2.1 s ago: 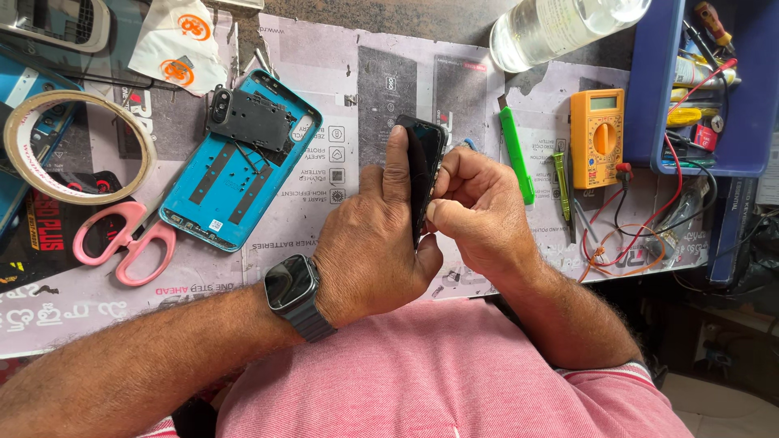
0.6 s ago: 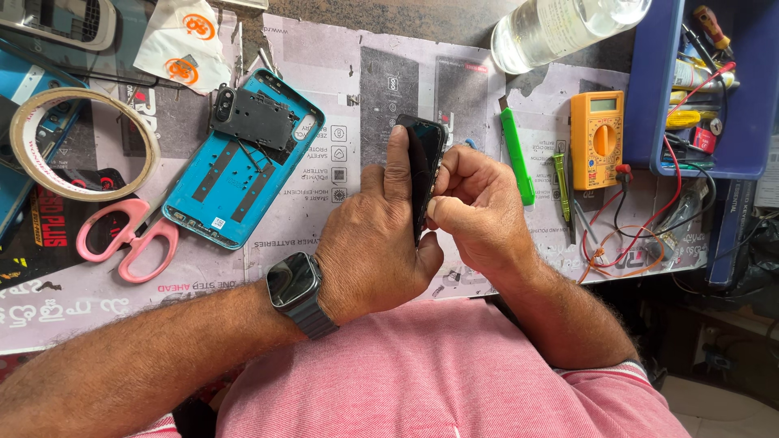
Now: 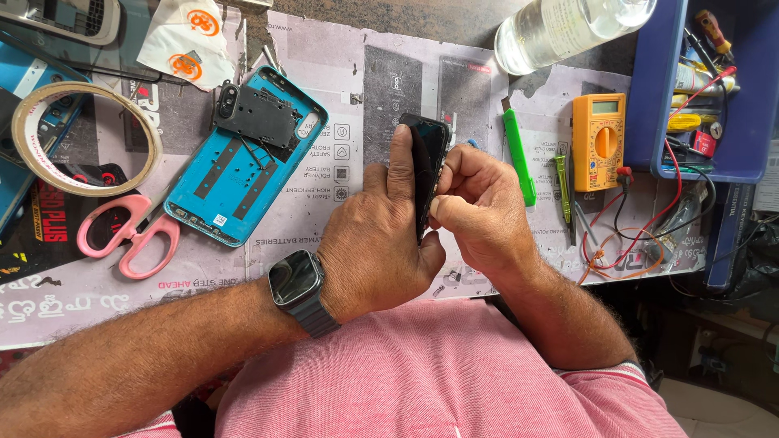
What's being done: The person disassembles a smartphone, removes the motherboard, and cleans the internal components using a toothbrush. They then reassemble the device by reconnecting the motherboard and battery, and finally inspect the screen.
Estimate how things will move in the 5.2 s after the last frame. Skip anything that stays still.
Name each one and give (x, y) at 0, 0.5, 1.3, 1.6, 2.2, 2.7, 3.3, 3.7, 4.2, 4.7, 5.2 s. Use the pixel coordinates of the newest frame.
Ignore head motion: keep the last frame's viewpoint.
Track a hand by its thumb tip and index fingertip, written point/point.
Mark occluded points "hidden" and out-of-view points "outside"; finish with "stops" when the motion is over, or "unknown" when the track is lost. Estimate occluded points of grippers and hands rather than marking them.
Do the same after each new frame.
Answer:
black smartphone with open back: (426, 173) (425, 174) (432, 175) (430, 172) (429, 173) (430, 173) (430, 174) (429, 170) (445, 158) (422, 151) (420, 148)
left hand: (427, 243)/(385, 127) (427, 243)/(385, 127) (429, 239)/(392, 127) (429, 241)/(389, 127) (430, 242)/(388, 125) (430, 242)/(388, 128) (429, 239)/(390, 131) (433, 232)/(398, 111) (452, 223)/(410, 86) (397, 171)/(406, 131) (396, 168)/(404, 127)
right hand: (437, 206)/(446, 192) (436, 205)/(443, 192) (442, 206)/(447, 191) (441, 202)/(448, 190) (442, 200)/(446, 188) (441, 201)/(445, 189) (441, 200)/(447, 188) (445, 202)/(449, 185) (460, 177)/(461, 137) (465, 153)/(450, 124) (461, 152)/(443, 121)

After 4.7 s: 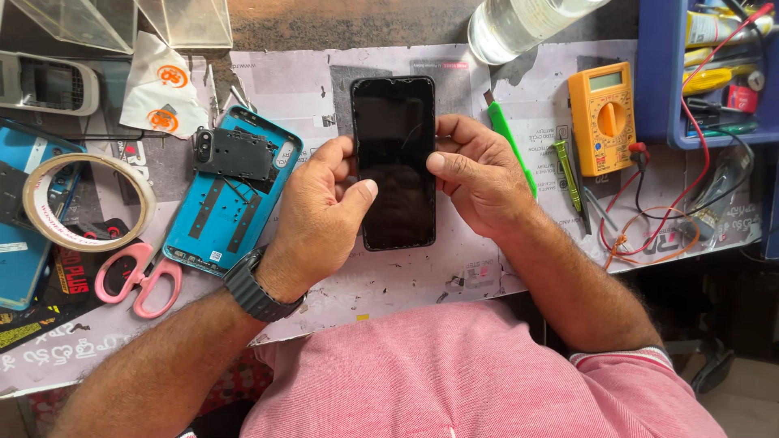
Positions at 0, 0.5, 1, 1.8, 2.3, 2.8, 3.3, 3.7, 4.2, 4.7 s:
black smartphone with open back: (396, 163) (394, 160) (393, 163) (389, 165) (395, 178) (399, 181) (401, 180) (400, 189) (400, 183) (408, 204)
left hand: (372, 186)/(376, 146) (371, 183)/(374, 143) (370, 186)/(372, 149) (366, 186)/(365, 146) (336, 134)/(366, 91) (349, 124)/(399, 110) (344, 124)/(392, 103) (343, 127)/(383, 109) (360, 125)/(378, 107) (421, 145)/(459, 79)
right hand: (436, 159)/(423, 131) (433, 158)/(417, 129) (434, 158)/(414, 127) (431, 156)/(412, 126) (425, 185)/(415, 141) (427, 194)/(418, 155) (429, 197)/(417, 157) (431, 197)/(412, 156) (426, 199)/(411, 158) (429, 207)/(404, 173)

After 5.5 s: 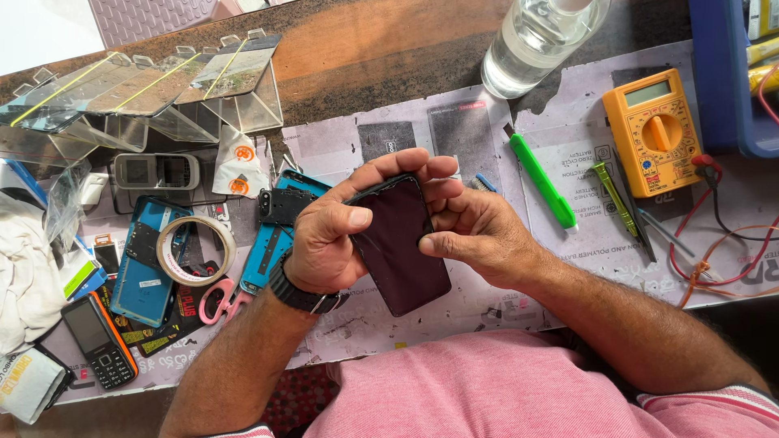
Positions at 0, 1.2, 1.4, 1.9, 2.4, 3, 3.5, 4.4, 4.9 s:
black smartphone with open back: (400, 245) (399, 244) (399, 246) (390, 246) (397, 242) (401, 227) (408, 231) (402, 230) (400, 232)
left hand: (362, 212)/(426, 155) (359, 218)/(432, 161) (331, 199)/(424, 158) (267, 178)/(417, 150) (279, 171)/(371, 136) (379, 240)/(368, 182) (346, 220)/(368, 176) (345, 212)/(340, 195) (346, 216)/(342, 196)
right hand: (428, 242)/(413, 220) (428, 247)/(410, 213) (429, 247)/(412, 218) (429, 244)/(413, 217) (430, 240)/(417, 212) (434, 235)/(425, 208) (440, 224)/(430, 196) (438, 232)/(431, 202) (437, 235)/(432, 206)

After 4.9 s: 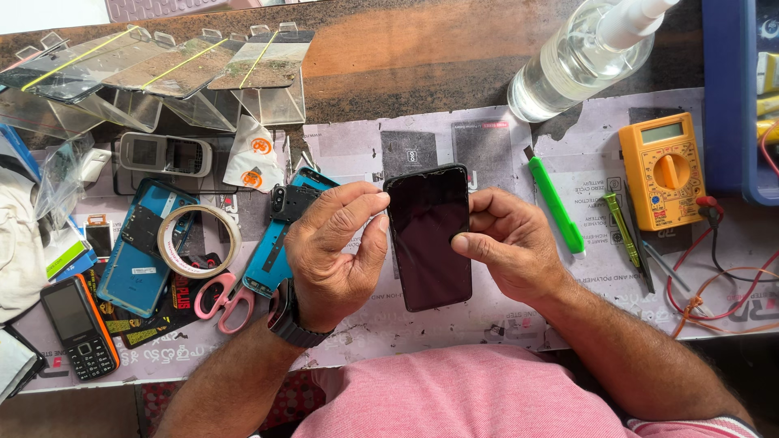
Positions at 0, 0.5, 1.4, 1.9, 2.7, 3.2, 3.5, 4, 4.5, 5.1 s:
black smartphone with open back: (430, 237) (435, 248) (435, 233) (414, 241) (423, 246) (425, 246) (425, 245) (407, 247) (420, 249) (423, 253)
green utility knife: (555, 202) (555, 202) (555, 202) (555, 202) (555, 202) (555, 202) (555, 202) (555, 202) (520, 211) (501, 243)
left hand: (381, 216)/(383, 196) (386, 221)/(382, 193) (401, 226)/(368, 166) (423, 234)/(447, 203) (427, 262)/(441, 233) (429, 258)/(444, 229) (431, 257)/(448, 220) (417, 252)/(438, 217) (432, 247)/(444, 233) (437, 251)/(445, 242)
right hand: (462, 244)/(457, 214) (465, 245)/(452, 218) (465, 242)/(458, 213) (446, 260)/(445, 224) (447, 244)/(451, 224) (447, 242)/(451, 223) (449, 238)/(452, 225) (523, 198)/(539, 180) (522, 236)/(531, 208) (509, 252)/(504, 231)

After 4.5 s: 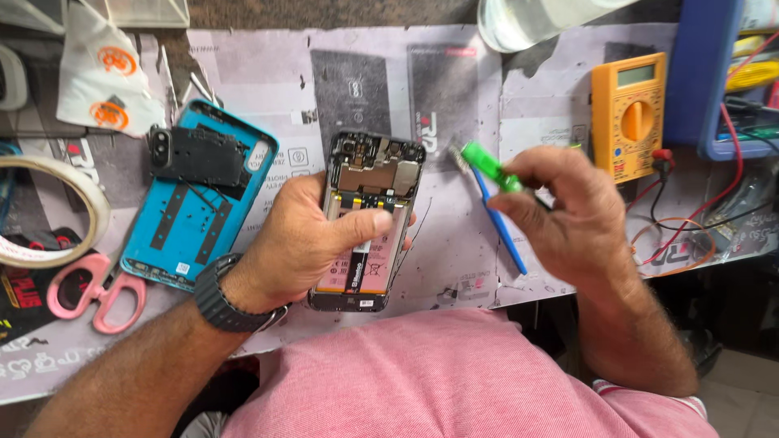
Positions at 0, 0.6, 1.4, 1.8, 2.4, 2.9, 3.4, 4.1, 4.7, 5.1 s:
black smartphone with open back: (368, 220) (371, 223) (374, 224) (373, 224) (381, 202) (435, 201) (431, 200) (426, 202) (422, 211) (410, 228)
green utility knife: (491, 168) (472, 212) (476, 206) (479, 206) (506, 164) stops
left hand: (385, 220)/(399, 197) (390, 223)/(398, 207) (394, 224)/(402, 206) (391, 226)/(399, 206) (344, 186)/(382, 163) (379, 241)/(378, 178) (373, 233)/(378, 182) (376, 232)/(367, 173) (372, 225)/(371, 186) (352, 192)/(347, 136)
right hand: (494, 203)/(512, 168) (480, 224)/(482, 201) (483, 218)/(476, 193) (487, 218)/(480, 193) (368, 287)/(397, 193) (500, 252)/(421, 169) (498, 220)/(400, 177) (492, 211)/(398, 180) (489, 216)/(391, 189) (479, 226)/(380, 202)

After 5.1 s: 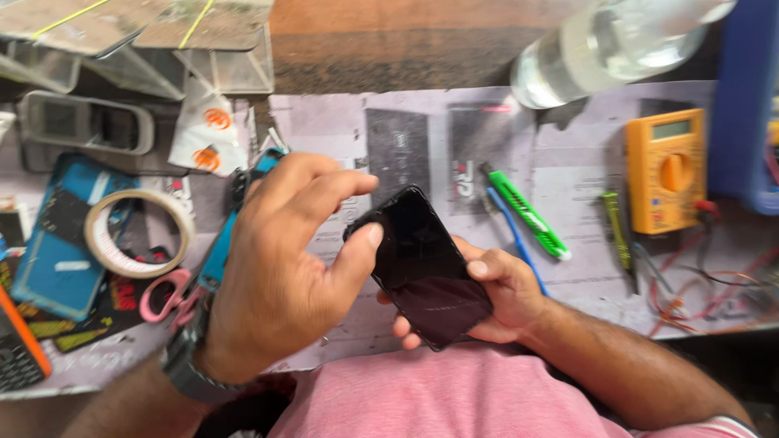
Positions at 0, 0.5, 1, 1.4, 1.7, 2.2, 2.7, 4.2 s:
black smartphone with open back: (420, 268) (409, 279) (402, 285) (395, 293) (408, 278) (413, 272) (415, 246) (404, 268)
left hand: (365, 236)/(361, 192) (373, 208)/(371, 211) (378, 208)/(366, 215) (369, 212)/(358, 219) (354, 216)/(355, 228) (339, 224)/(355, 221) (359, 316)/(351, 251) (390, 267)/(406, 247)
right hand: (478, 267)/(395, 244) (467, 268)/(381, 268) (462, 272)/(381, 277) (452, 281)/(374, 278) (460, 275)/(381, 271) (467, 270)/(386, 262) (465, 305)/(420, 253) (426, 238)/(415, 208)

